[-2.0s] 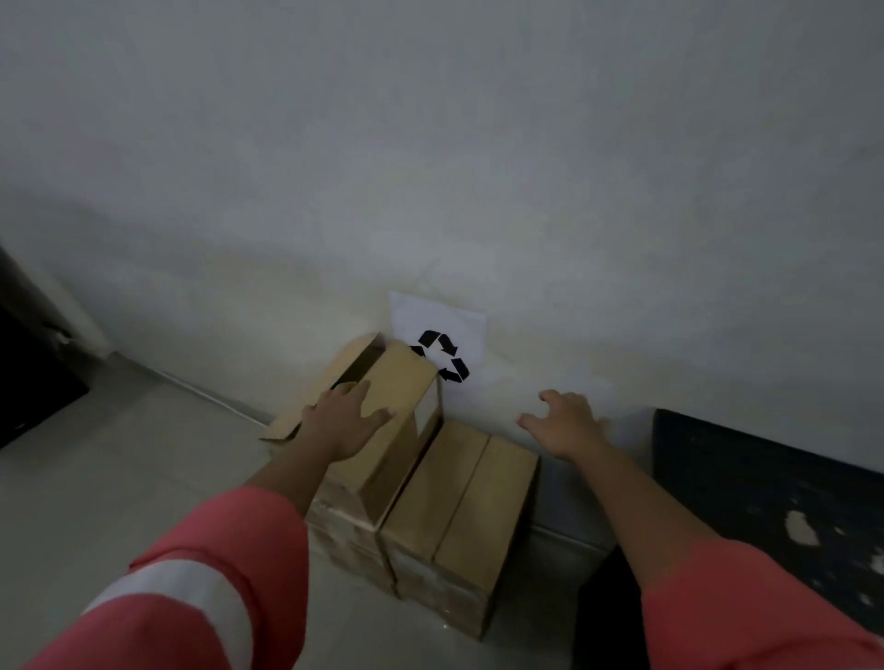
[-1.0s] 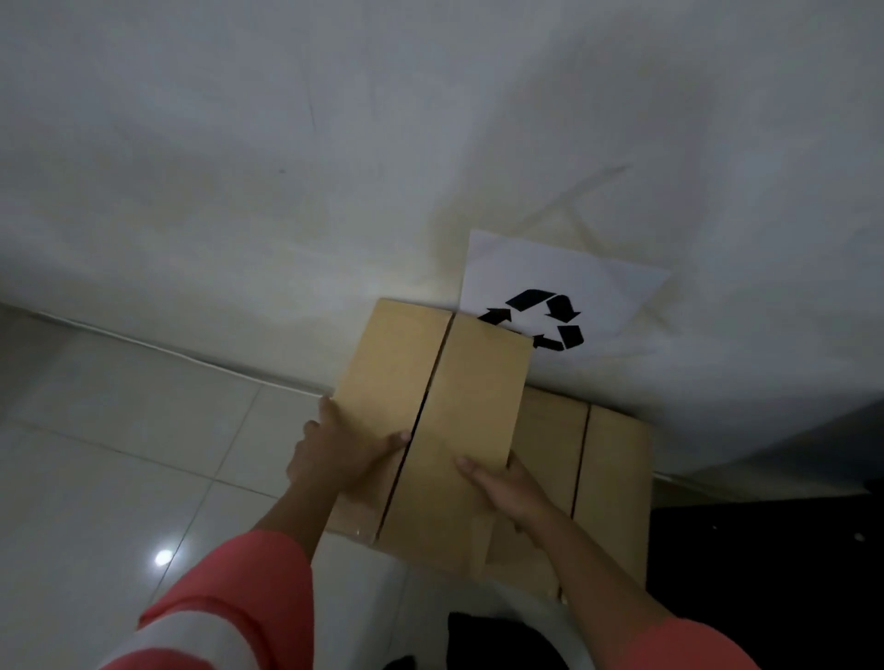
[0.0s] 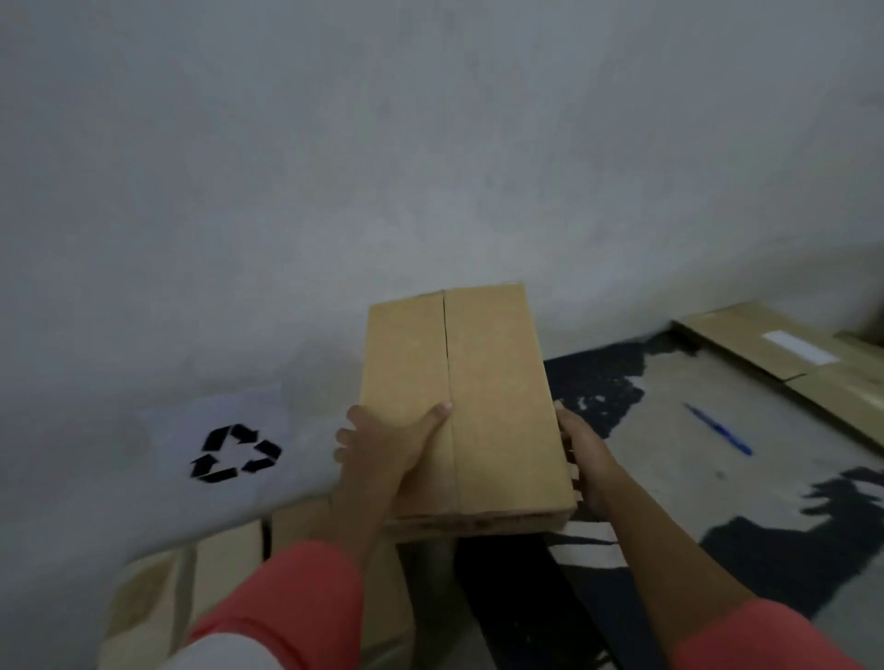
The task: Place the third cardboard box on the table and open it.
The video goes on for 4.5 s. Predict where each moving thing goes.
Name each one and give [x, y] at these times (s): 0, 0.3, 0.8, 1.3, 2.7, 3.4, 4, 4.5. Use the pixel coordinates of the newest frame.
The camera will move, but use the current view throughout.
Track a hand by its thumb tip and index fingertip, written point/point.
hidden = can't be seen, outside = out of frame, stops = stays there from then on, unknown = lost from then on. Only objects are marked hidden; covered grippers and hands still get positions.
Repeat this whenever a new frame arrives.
brown PICO cardboard box with white labels: [463, 407] [600, 403] [674, 381] [688, 380] [669, 400] [666, 401] [663, 405] [644, 411]
blue utility knife: [721, 431] [721, 431] [721, 431] [721, 431] [721, 431] [715, 420] [679, 310] [630, 335]
left hand: [445, 401]/[356, 409] [594, 391]/[503, 412] [630, 383]/[593, 395] [646, 366]/[647, 391] [654, 353]/[608, 342] [674, 376]/[622, 359] [668, 375]/[617, 353] [650, 367]/[612, 350]
right hand: [553, 406]/[537, 425] [708, 379]/[692, 401] [744, 332]/[738, 337] [706, 344]/[721, 328] [654, 374]/[636, 357] [708, 428]/[712, 428] [649, 310]/[661, 322] [606, 332]/[612, 333]

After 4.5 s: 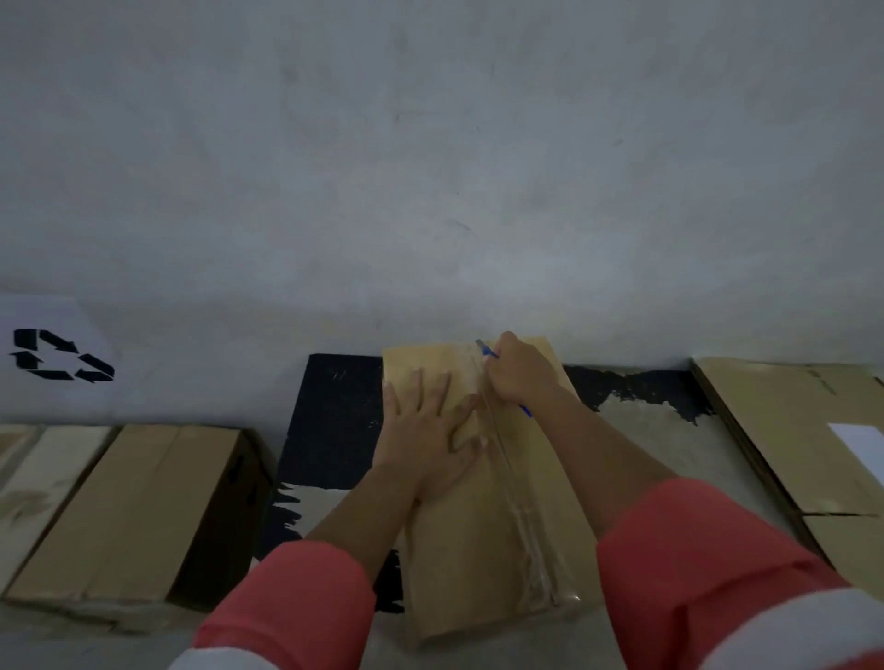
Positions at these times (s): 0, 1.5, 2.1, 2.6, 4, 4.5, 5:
brown PICO cardboard box with white labels: [483, 486] [489, 473] [489, 473] [489, 473] [509, 493] [488, 470] [491, 468]
blue utility knife: [500, 370] [551, 548] outside outside [590, 463] [571, 395] [619, 480]
left hand: [491, 432]/[476, 382] [473, 425]/[457, 374] [484, 441]/[461, 416] [491, 622]/[497, 484] [479, 627]/[512, 499] [400, 487]/[452, 442] [505, 441]/[444, 364]
right hand: [491, 352]/[499, 357] [518, 486]/[537, 497] [588, 660]/outside [573, 663]/outside [546, 475]/[573, 444] [536, 429]/[560, 367] [575, 489]/[619, 464]

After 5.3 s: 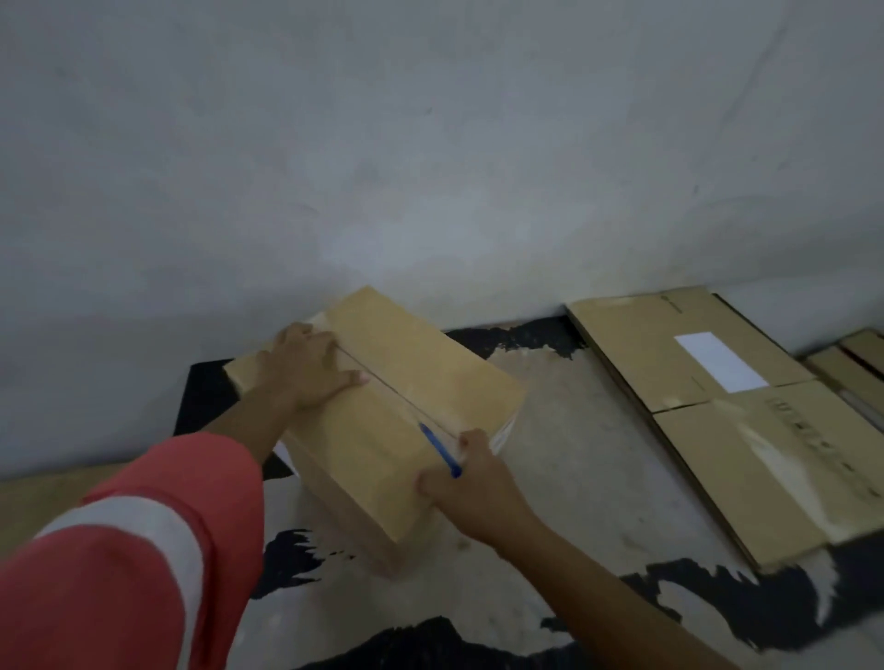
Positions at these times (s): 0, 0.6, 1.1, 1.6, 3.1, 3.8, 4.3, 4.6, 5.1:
brown PICO cardboard box with white labels: [380, 421] [376, 424] [374, 429] [375, 428] [375, 428] [369, 433] [397, 433] [378, 431] [367, 434]
blue utility knife: [441, 450] [470, 443] [471, 506] [443, 516] [542, 499] stops
left hand: [374, 372]/[334, 344] [415, 523]/[389, 421] [360, 528]/[369, 425] [375, 506]/[369, 434] [360, 447]/[352, 396] [359, 437]/[350, 399] [378, 413]/[317, 373] [237, 386]/[244, 302] [216, 422]/[229, 391]
right hand: [423, 473]/[452, 437] [475, 436]/[487, 406] [460, 497]/[482, 501] [425, 508]/[471, 533] [453, 353]/[458, 353] [356, 377]/[398, 345] [509, 308]/[507, 320] [533, 349]/[535, 354] [469, 387]/[499, 356]

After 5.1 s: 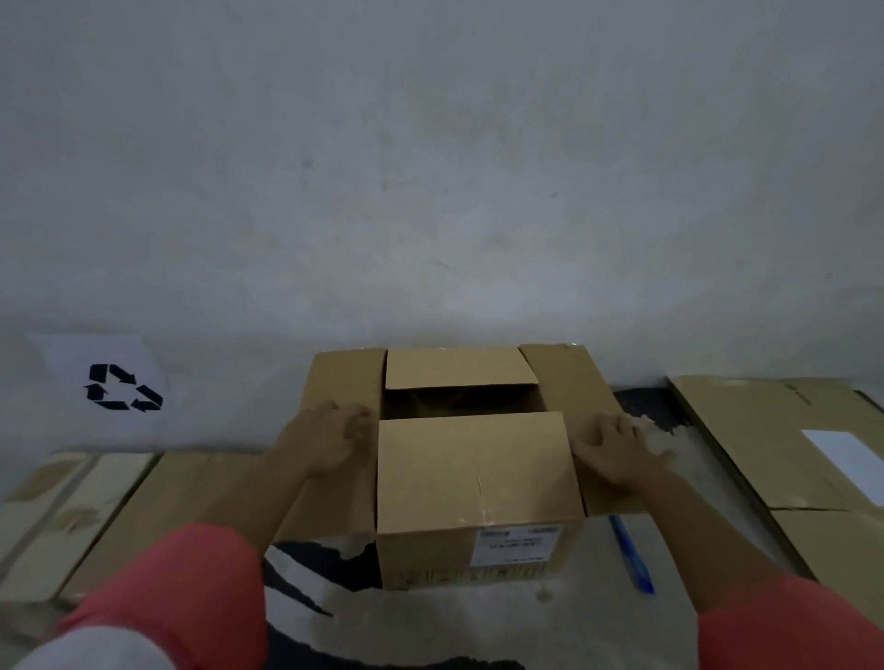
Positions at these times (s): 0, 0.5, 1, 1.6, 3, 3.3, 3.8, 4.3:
brown PICO cardboard box with white labels: [467, 463] [475, 482] [475, 482] [494, 440] [453, 447] [477, 447] [498, 442] [470, 456]
left hand: [354, 424]/[364, 402] [421, 479]/[382, 409] [415, 399]/[425, 351] [390, 282]/[377, 292] [382, 358]/[382, 348] [389, 349]/[390, 338] [406, 323]/[387, 304] [497, 301]/[422, 275]
right hand: [567, 436]/[599, 413] [566, 534]/[598, 423] [569, 530]/[597, 431] [661, 369]/[661, 361] [476, 338]/[490, 361] [566, 384]/[576, 421] [608, 398]/[639, 407] [477, 333]/[496, 360]

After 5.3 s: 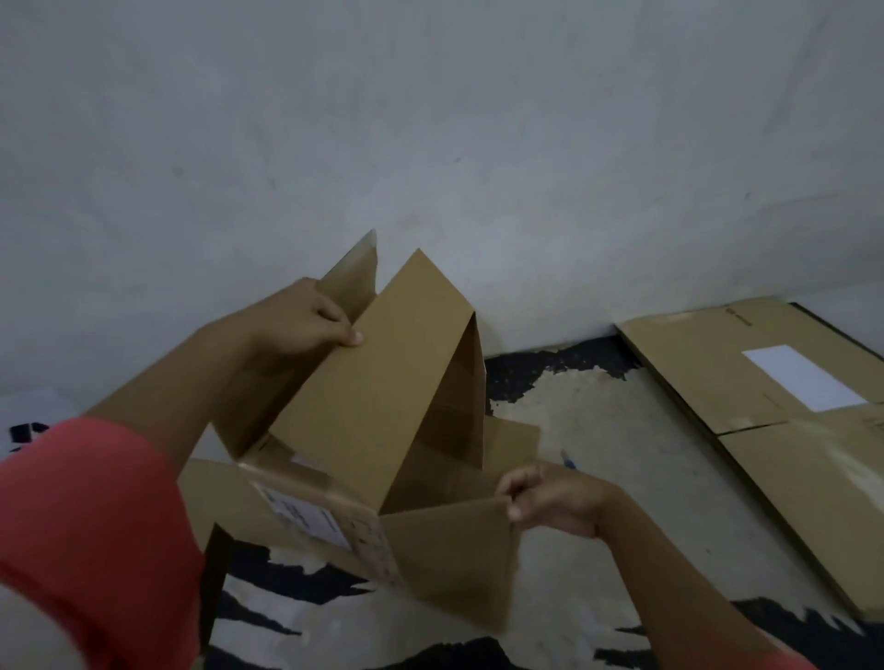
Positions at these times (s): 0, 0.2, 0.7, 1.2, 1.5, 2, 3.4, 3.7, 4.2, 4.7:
brown PICO cardboard box with white labels: [380, 449] [383, 449] [411, 492] [400, 481] [409, 502] [408, 522] [461, 511] [604, 494] [790, 432] [869, 415]
left hand: [364, 336]/[361, 352] [367, 335]/[365, 346] [378, 344]/[343, 342] [344, 350]/[331, 348] [310, 422]/[304, 405] [354, 487]/[296, 443] [358, 471]/[299, 463] [480, 427]/[415, 416] [691, 387]/[603, 351] [774, 383]/[681, 350]
right hand: [501, 515]/[490, 506] [482, 405]/[496, 398] [482, 334]/[490, 349] [383, 330]/[413, 323] [466, 386]/[471, 382] [441, 466]/[477, 416] [524, 462]/[587, 427] [677, 422]/[751, 385] [869, 375]/outside outside

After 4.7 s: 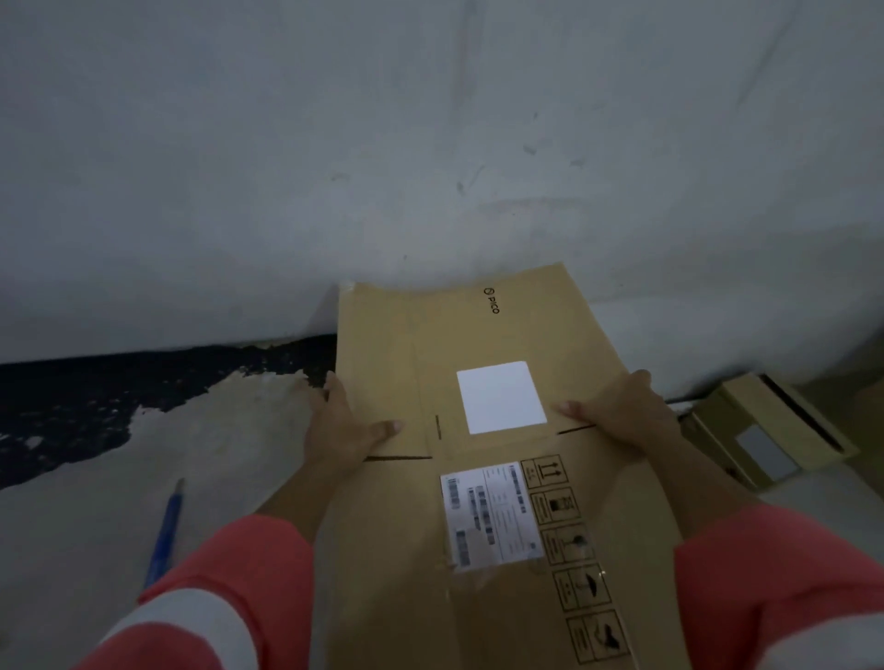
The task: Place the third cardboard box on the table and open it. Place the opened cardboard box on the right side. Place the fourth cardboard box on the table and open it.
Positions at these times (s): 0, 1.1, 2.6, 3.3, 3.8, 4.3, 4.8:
left hand: [403, 419]/[325, 369] [396, 426]/[334, 407] outside outside outside outside outside
right hand: [557, 402]/[629, 382] [548, 407]/[598, 387] outside outside outside outside outside

